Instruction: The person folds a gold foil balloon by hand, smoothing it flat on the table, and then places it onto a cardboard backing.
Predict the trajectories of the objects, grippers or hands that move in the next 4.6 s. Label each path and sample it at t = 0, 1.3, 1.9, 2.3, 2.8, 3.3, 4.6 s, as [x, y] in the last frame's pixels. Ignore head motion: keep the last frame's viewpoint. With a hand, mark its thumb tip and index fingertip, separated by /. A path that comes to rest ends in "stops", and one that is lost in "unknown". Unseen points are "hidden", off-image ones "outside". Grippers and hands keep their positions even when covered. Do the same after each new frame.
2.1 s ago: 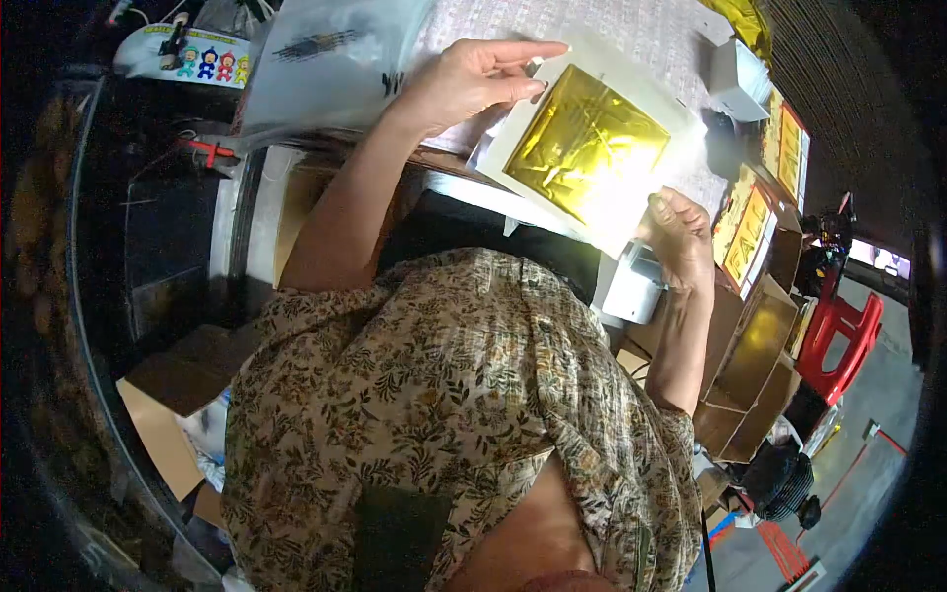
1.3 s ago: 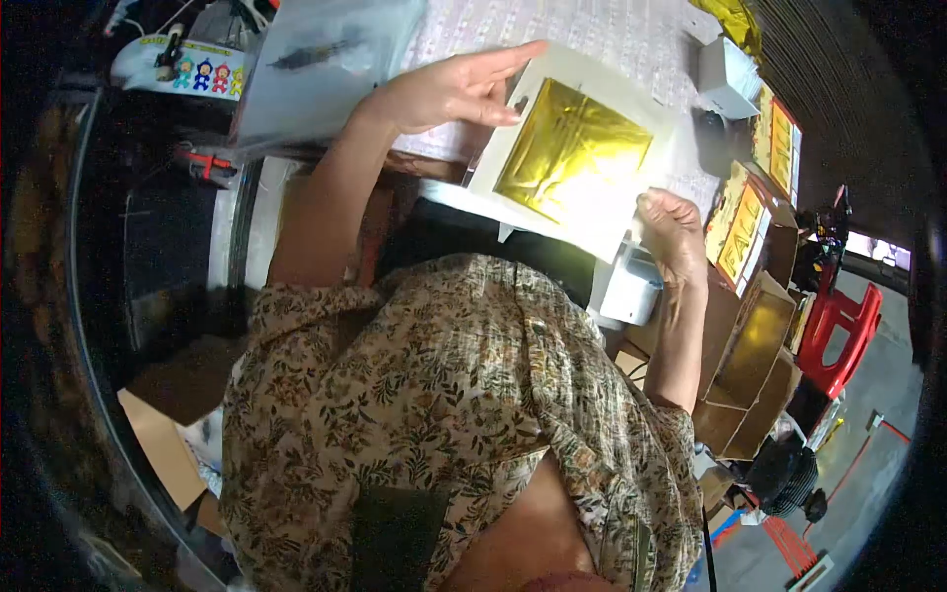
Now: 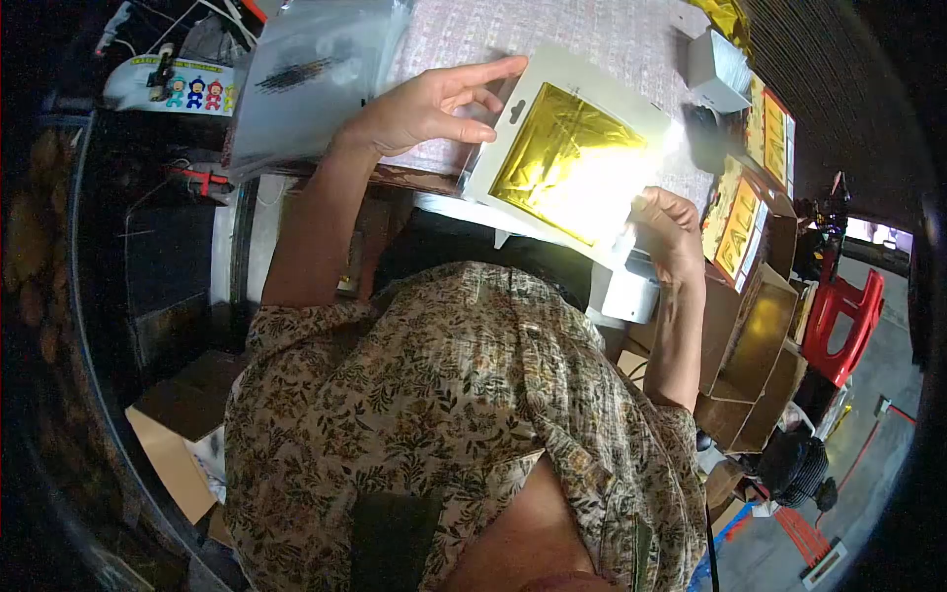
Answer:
clear bag with gold foil balloon and cardboard backing: [570, 160] [573, 158] [584, 155] [575, 139] [578, 106] [588, 95] [603, 89]
left hand: [494, 136]/[523, 68] [512, 121]/[523, 85] [522, 138]/[538, 72] [529, 92]/[529, 63] [519, 71]/[523, 89] [521, 109]/[523, 91] [524, 96]/[523, 75]
right hand: [639, 201]/[632, 205] [639, 203]/[635, 208] [643, 201]/[637, 202] [640, 179]/[633, 179] [643, 144]/[631, 141] [647, 138]/[633, 135] [652, 145]/[644, 137]

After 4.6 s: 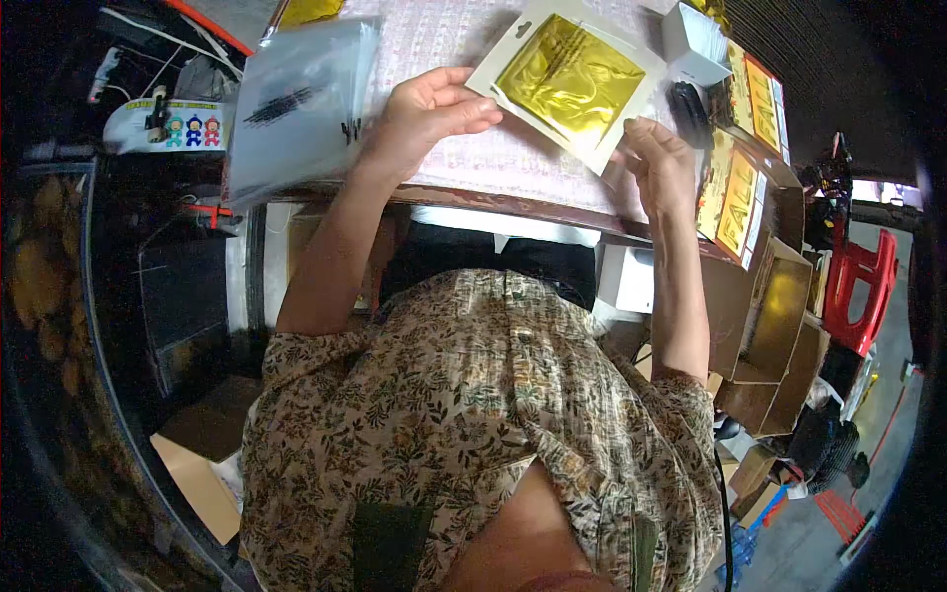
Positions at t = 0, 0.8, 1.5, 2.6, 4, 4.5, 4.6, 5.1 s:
clear bag with gold foil balloon and cardboard backing: [568, 78] [547, 112] [545, 132] [539, 101] [526, 101] [524, 104] [535, 114] [528, 105]
left hand: [487, 98]/[487, 78] [471, 66]/[494, 70] [488, 113]/[493, 57] [579, 116]/[559, 68] [581, 117]/[573, 123] [579, 113]/[568, 116] [540, 68]/[533, 62] [505, 26]/[502, 34]
right hand: [630, 127]/[621, 121] [619, 143]/[607, 143] [614, 166]/[609, 159] [603, 104]/[605, 126] [594, 107]/[591, 122] stops

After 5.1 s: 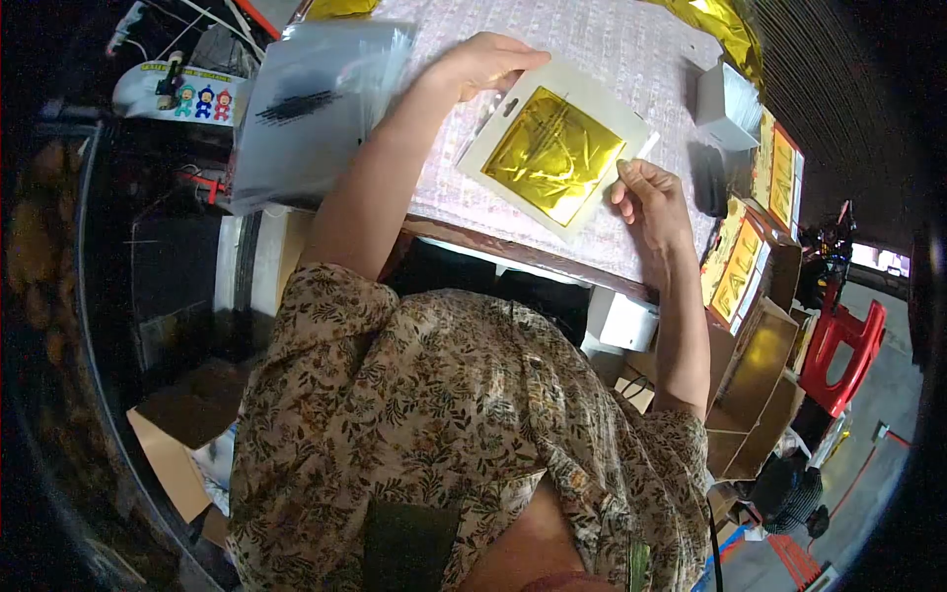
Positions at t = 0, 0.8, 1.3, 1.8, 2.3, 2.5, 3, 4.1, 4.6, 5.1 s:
clear bag with gold foil balloon and cardboard backing: [555, 151] [556, 151] [552, 160] [555, 123] [581, 113] [590, 122] [568, 144] [585, 196] [593, 197] [539, 140]
left hand: [546, 62]/[541, 68] [545, 80]/[555, 102] [549, 97]/[561, 98] [514, 65]/[542, 78] [475, 71]/[507, 61] [487, 51]/[514, 59] [487, 72]/[513, 69] [571, 89]/[596, 88] [556, 83]/[586, 77] [495, 54]/[509, 52]
right hand: [623, 164]/[618, 188] [624, 166]/[617, 178] [620, 168]/[616, 186] [659, 145]/[644, 142] [670, 142]/[655, 144] [688, 134]/[671, 137] [677, 137]/[654, 133] [607, 101]/[613, 65] [791, 107]/[786, 95] [717, 410]/[722, 409]

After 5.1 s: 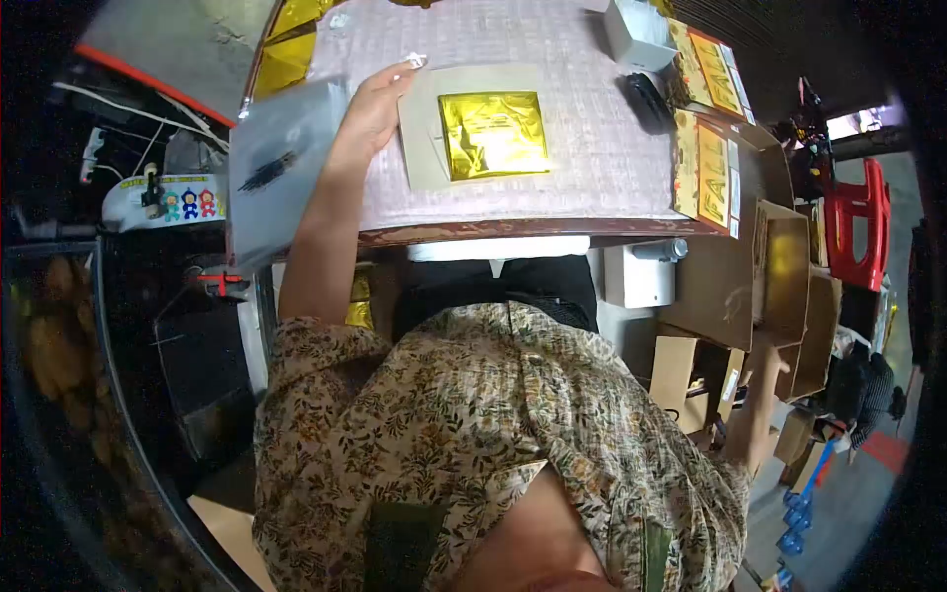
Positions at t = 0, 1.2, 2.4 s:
left hand: [411, 72]/[424, 67] [413, 90]/[422, 85] [397, 114]/[419, 93]
right hand: [756, 326]/[762, 324] [523, 82]/[514, 71] [509, 117]/[518, 74]

